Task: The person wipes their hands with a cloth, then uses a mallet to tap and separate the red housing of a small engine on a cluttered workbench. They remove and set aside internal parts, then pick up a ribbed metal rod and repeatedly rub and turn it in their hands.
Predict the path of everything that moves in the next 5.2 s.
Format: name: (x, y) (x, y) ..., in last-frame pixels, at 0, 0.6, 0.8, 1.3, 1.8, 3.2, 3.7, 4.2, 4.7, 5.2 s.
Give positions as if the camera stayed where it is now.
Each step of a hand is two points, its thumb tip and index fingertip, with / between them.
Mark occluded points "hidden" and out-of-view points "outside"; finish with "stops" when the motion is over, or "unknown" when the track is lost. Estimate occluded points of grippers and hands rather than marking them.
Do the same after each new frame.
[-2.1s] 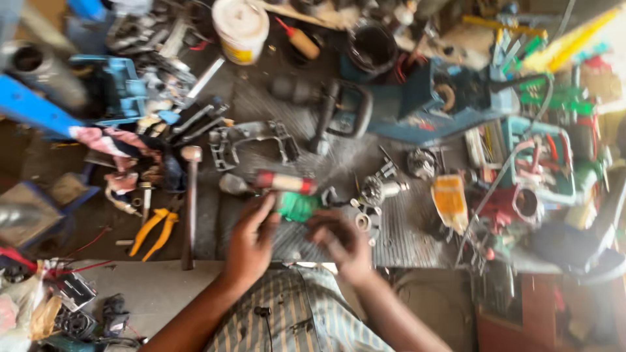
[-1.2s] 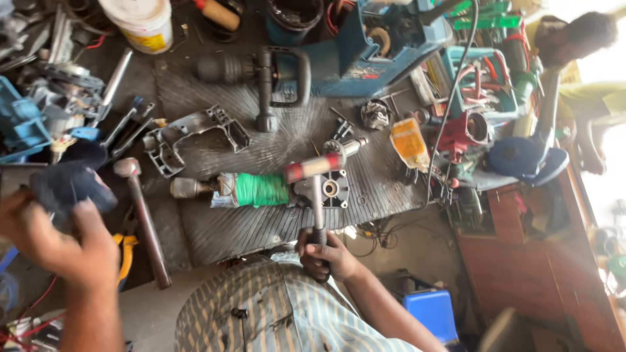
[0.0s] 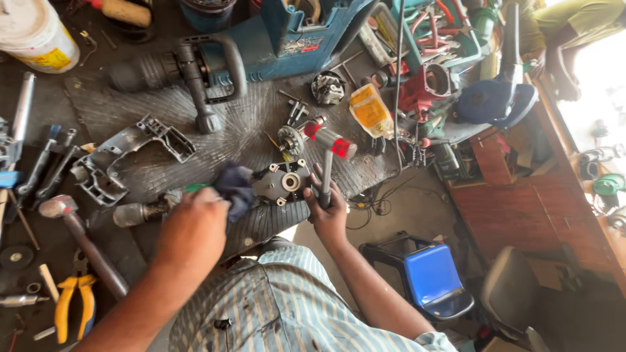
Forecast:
red-faced mallet: (328, 161) (328, 156) (272, 178) (64, 254) (81, 232) stops
pink and navy cloth: (233, 188) (230, 222) (188, 264) (145, 313) (262, 239) (353, 171) stops
metal armature rotor with fan: (296, 137) (296, 137) (296, 137) (296, 137) (296, 137) (311, 135) (376, 173) (365, 206) (350, 196) (304, 181)
left hand: (227, 206)/(227, 201) (233, 234)/(236, 211) (207, 255)/(192, 238) (88, 290)/(141, 296) (264, 282)/(259, 246) (315, 151)/(303, 101) (387, 201)/(372, 146) (370, 234)/(356, 193) (346, 224)/(329, 196) (298, 166)/(299, 149)
right hand: (304, 188)/(310, 172) (306, 186)/(317, 168) (273, 216)/(281, 181) (101, 261)/(65, 252) (251, 189)/(252, 210) (308, 156)/(307, 123) (360, 209)/(341, 166) (348, 233)/(333, 202) (345, 222)/(334, 181) (318, 171)/(312, 131)

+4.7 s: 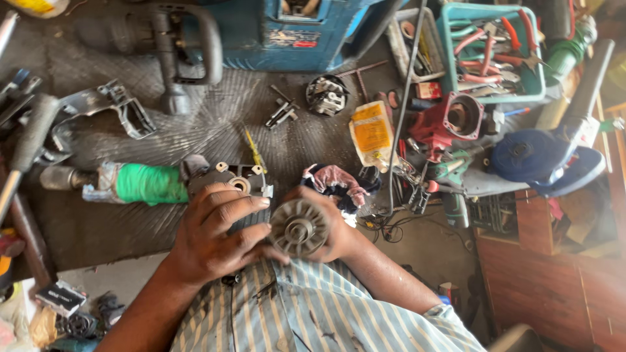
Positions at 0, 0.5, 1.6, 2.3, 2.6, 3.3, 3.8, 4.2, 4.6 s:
red-faced mallet: (14, 181) (14, 181) (14, 181) (14, 181) (14, 181) outside (93, 183) (173, 206) (173, 220)
metal armature rotor with fan: (298, 228) (231, 196) (230, 186) (241, 186) (245, 194) (249, 186) (255, 193) (251, 201) (247, 200)
left hand: (284, 259)/(268, 222) (234, 177)/(253, 156) (226, 223)/(218, 151) (149, 191)/(148, 167) (40, 199)/(4, 159) outside/(15, 145) (49, 247)/(30, 197) (93, 225)/(137, 203) (118, 218)/(176, 203)
right hand: (295, 253)/(294, 202) (265, 188)/(254, 141) (232, 176)/(222, 185) (231, 185)/(246, 180) (236, 186)/(253, 174) (233, 181)/(241, 180) (234, 190)/(242, 184) (232, 204)/(241, 183) (226, 202)/(235, 191)

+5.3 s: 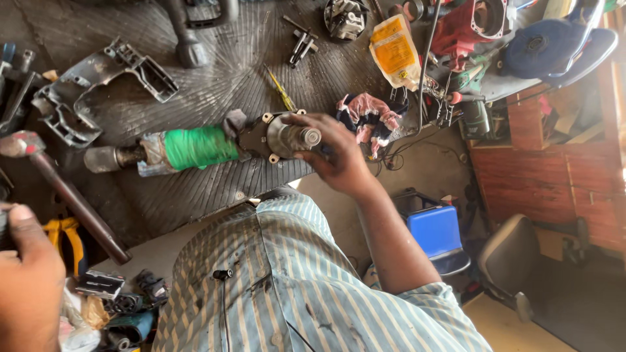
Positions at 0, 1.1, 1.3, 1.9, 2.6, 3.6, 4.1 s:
red-faced mallet: (4, 227) (55, 216) (55, 216) hidden hidden hidden hidden
red motor housing: (468, 26) (468, 26) (468, 26) (468, 26) (497, 27) (436, 113) (502, 79)
black handle half with switch and wiring: (437, 101) (437, 101) (437, 101) (437, 101) (441, 96) (446, 107) (500, 86)
left hand: (29, 225)/(22, 221) (158, 173)/(150, 155) (268, 175)/(251, 132) (341, 170)/(323, 113) (424, 115)/(426, 93) (433, 126)/(406, 92) (491, 100)/(458, 43)
right hand: (292, 156)/(290, 115) (391, 118)/(378, 111) (325, 154)/(326, 136) (499, 53)/(500, 45) (508, 41)/(493, 41) (478, 115)/(493, 95) (535, 129)/(519, 133)

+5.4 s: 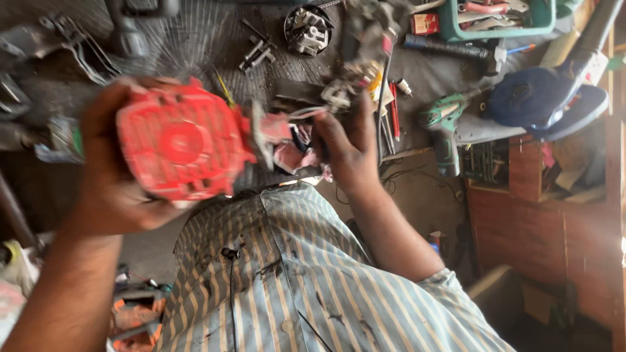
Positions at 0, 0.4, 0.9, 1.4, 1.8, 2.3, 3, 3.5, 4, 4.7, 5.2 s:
red motor housing: (184, 142) (237, 160) (205, 142) (179, 145) (207, 148) (217, 138) (173, 143) (172, 144) (210, 143) (212, 138) (182, 142)
black handle half with switch and wiring: (360, 59) (371, 83) (358, 67) (313, 43) (305, 54) (262, 74) (225, 83) stops
left hand: (201, 200)/(128, 97) (217, 194)/(187, 121) (202, 196)/(139, 74) (198, 189)/(134, 84) (203, 186)/(167, 89) (197, 175)/(188, 80) (186, 184)/(162, 96) (178, 182)/(129, 73) (177, 184)/(136, 80) (193, 180)/(179, 114) (230, 178)/(238, 170)
right hand: (324, 118)/(346, 82) (346, 142)/(363, 129) (329, 124)/(349, 99) (295, 122)/(305, 94) (291, 126)/(300, 105) (287, 135)/(295, 115) (119, 147)/(134, 88) (161, 151)/(168, 126) outside (297, 114)/(299, 108) (584, 86)/(567, 83)

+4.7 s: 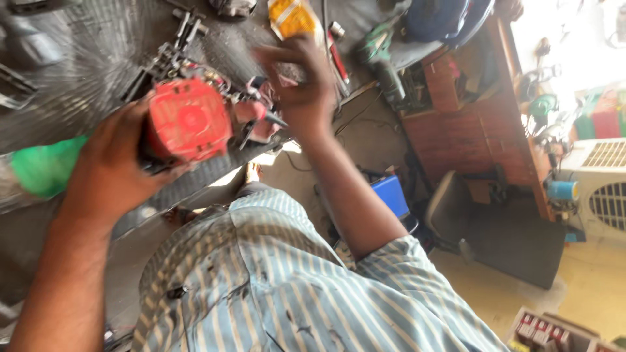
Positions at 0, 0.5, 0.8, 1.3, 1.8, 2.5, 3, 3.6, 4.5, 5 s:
red motor housing: (189, 120) (158, 135) (153, 127) (157, 122) (165, 117) (175, 119) (180, 118) (179, 118) (182, 114) (188, 116)
black handle half with switch and wiring: (181, 59) (181, 59) (194, 72) (220, 44) (224, 42) (234, 51) (237, 54) (237, 53) (194, 72) (193, 72)
blue electric blower: (448, 18) (446, 6) (450, 1) (437, 122) (430, 91) (441, 82) (434, 94) (436, 96) outside (432, 3)
left hand: (190, 166)/(157, 97) (222, 156)/(224, 148) (237, 107)/(218, 94) (254, 105)/(240, 95) (259, 109)/(243, 94) (260, 109)/(241, 96) (261, 107)/(242, 98) (258, 107)/(234, 94) (246, 113)/(224, 99) (251, 191)/(231, 171)
right hand: (273, 66)/(276, 56) outside outside (468, 80)/(447, 86) (465, 40)/(443, 45) (482, 31)/(464, 44) (458, 50)/(442, 62) (457, 57)/(436, 70) outside outside

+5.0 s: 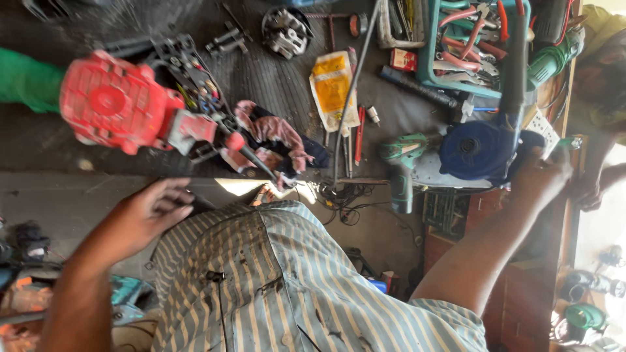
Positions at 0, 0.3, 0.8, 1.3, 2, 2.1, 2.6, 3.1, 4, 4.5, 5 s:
blue electric blower: (489, 149) (483, 168) (488, 155) (493, 159) (487, 149) stops
small silver metal part: (287, 33) (287, 33) (287, 33) (287, 33) (287, 33) (287, 33) (289, 42) (290, 48) (339, 47) (313, 77) hidden
long thin metal screws: hidden hidden hidden hidden hidden hidden hidden hidden (289, 26) (256, 18) (205, 6)
left hand: (192, 212)/(192, 182) (53, 187)/(65, 162) (14, 29)/(25, 8) (285, 35)/(288, 17) (286, 26)/(299, 11) (271, 17)/(276, 18) (249, 20)/(255, 13) (258, 25)/(263, 20) (283, 31)/(280, 34) (309, 3)/(309, 13) (185, 7)/(196, 30)
right hand: (536, 144)/(561, 139) (499, 147)/(553, 161) (487, 135)/(543, 167) (544, 165)/(540, 161) (404, 130)/(403, 124) (315, 107)/(322, 93) (312, 51)/(308, 44) (310, 45)/(306, 42) (332, 49)/(340, 49) (314, 65)/(321, 58) (307, 57)/(322, 57)

